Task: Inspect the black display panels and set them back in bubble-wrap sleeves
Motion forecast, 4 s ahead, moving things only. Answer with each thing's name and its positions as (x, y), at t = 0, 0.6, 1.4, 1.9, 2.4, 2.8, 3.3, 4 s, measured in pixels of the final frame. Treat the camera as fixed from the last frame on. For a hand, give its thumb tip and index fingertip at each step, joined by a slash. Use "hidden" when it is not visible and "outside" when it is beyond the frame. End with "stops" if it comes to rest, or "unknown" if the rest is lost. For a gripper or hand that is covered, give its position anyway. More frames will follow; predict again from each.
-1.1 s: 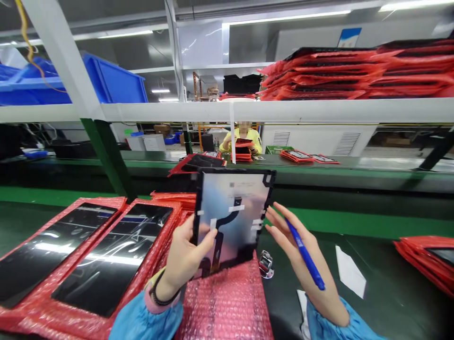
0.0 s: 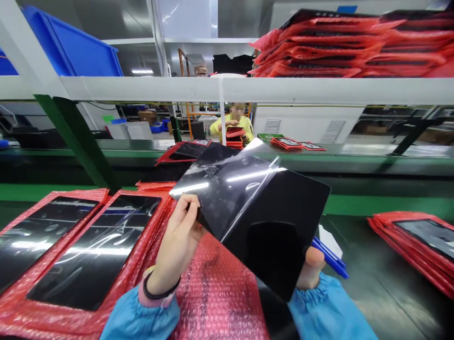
black display panel with clear film: (250, 215) (204, 203) (198, 225) (197, 227) (210, 251) (211, 253) (211, 254) (241, 264)
blue pen: (328, 257) (275, 287) (318, 284) (322, 279) (305, 292) (283, 293) (270, 280) (359, 288)
right hand: (309, 246)/(278, 228) (234, 289)/(236, 221) (253, 257)/(247, 241) (265, 255)/(253, 256) (239, 261)/(233, 252) (228, 285)/(228, 235) (233, 276)/(265, 239) (295, 247)/(303, 264)

